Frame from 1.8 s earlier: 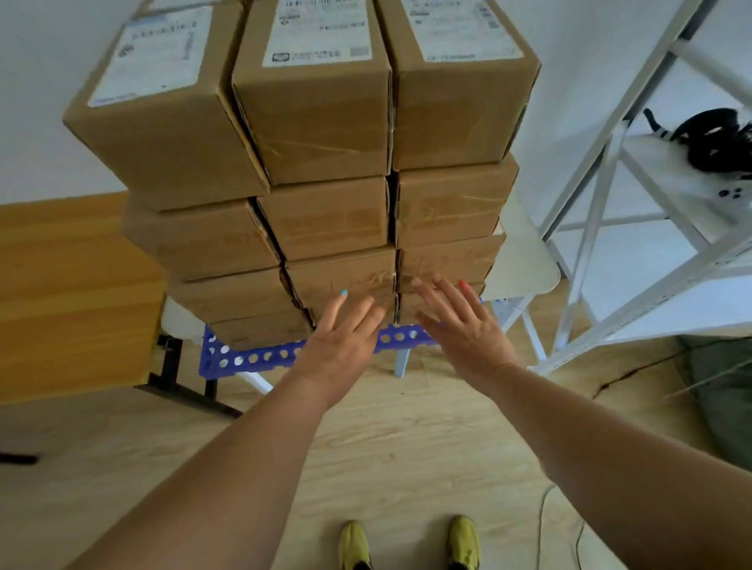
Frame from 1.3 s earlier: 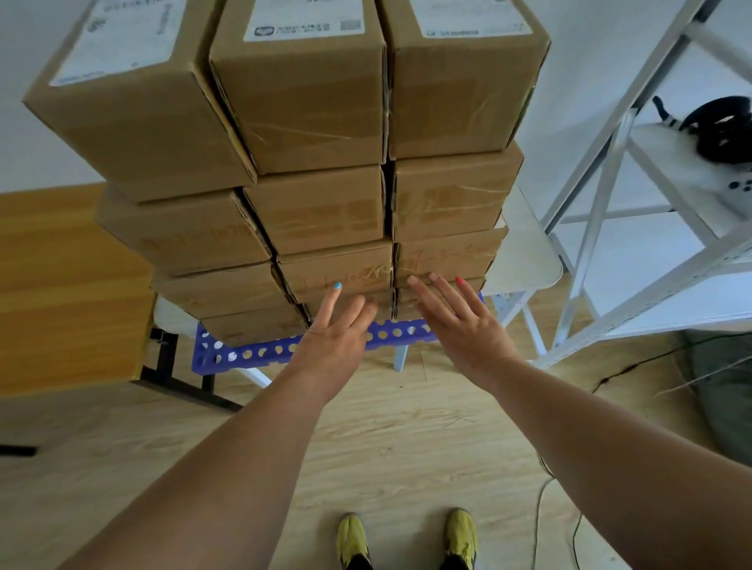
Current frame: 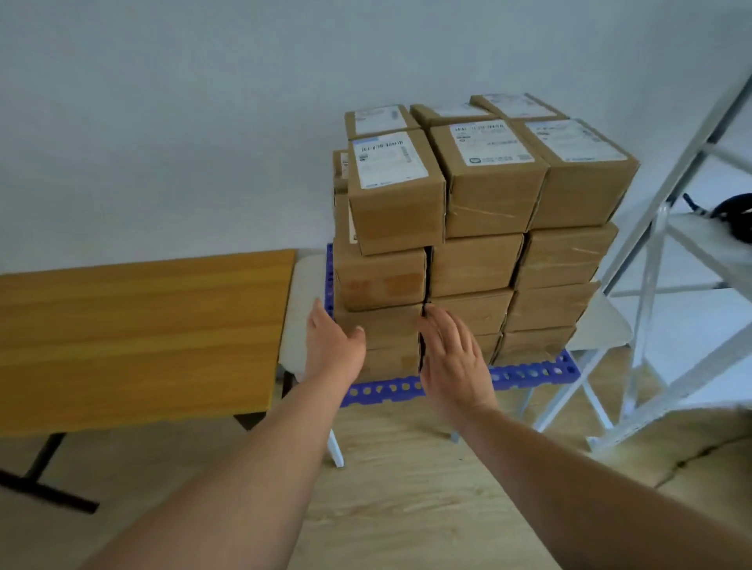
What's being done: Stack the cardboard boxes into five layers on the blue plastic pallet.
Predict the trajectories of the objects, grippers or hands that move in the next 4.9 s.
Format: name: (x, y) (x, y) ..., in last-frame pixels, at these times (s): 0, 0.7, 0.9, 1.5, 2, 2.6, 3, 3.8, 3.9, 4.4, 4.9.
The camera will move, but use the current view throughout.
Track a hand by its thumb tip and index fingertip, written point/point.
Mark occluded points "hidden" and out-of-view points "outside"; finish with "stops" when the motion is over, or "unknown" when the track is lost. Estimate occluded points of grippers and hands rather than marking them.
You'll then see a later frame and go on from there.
left hand: (355, 322)/(312, 293) (379, 328)/(334, 295) (379, 313)/(333, 289) (386, 248)/(346, 202) (366, 271)/(315, 251) (371, 245)/(341, 235) (349, 238)/(343, 224) (321, 171)/(305, 167) (321, 166)/(308, 164) (331, 177)/(334, 176) (335, 178)/(344, 186)
right hand: (429, 370)/(420, 320) (430, 354)/(426, 306) (440, 336)/(430, 294) (438, 273)/(434, 224) (435, 314)/(427, 279) (450, 309)/(441, 277) (467, 293)/(457, 262) (348, 134)/(320, 109) (343, 132)/(315, 108) (346, 130)/(351, 107) (354, 132)/(372, 123)

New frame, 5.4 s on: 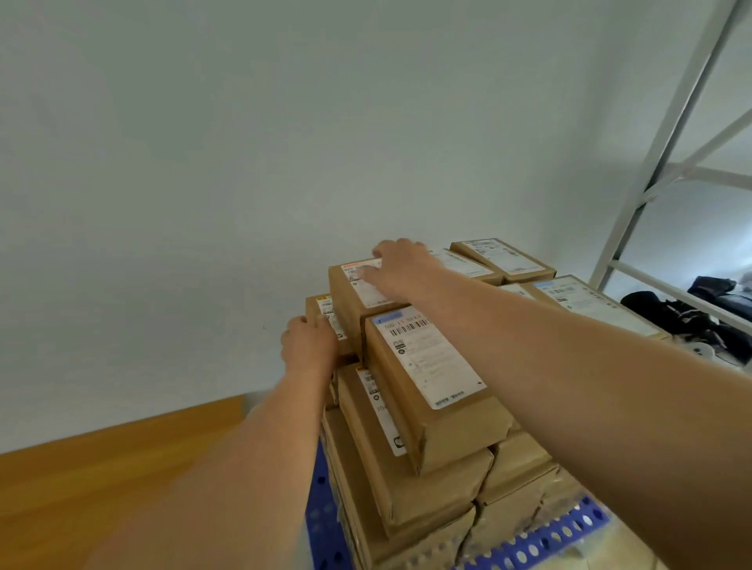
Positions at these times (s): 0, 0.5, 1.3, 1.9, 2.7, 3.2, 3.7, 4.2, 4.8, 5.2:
left hand: (318, 316)/(304, 321) (381, 279)/(359, 285) (389, 284)/(352, 292) (387, 287)/(346, 296) (406, 345)/(361, 359) (432, 339)/(379, 351) (419, 503)/(352, 507) (433, 514)/(362, 509) (536, 498)/(529, 451) (533, 511)/(535, 489)
right hand: (361, 266)/(380, 253) (506, 253)/(503, 245) (523, 264)/(537, 266) (516, 267)/(535, 264) (585, 291)/(596, 299) (611, 290)/(598, 297) (629, 408)/(632, 371) (625, 428)/(636, 379) (612, 481)/(581, 438) (603, 500)/(568, 466)

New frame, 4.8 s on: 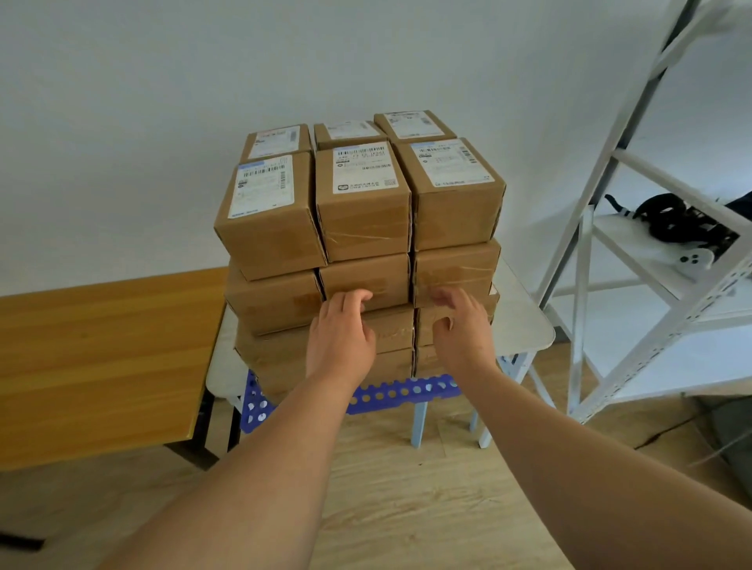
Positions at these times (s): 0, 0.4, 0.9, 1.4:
left hand: (360, 319)/(366, 286) (362, 330)/(373, 318) (354, 347)/(369, 330) (351, 360)/(362, 342)
right hand: (449, 324)/(434, 288) (439, 338)/(419, 311) (423, 350)/(400, 323) (413, 368)/(391, 340)

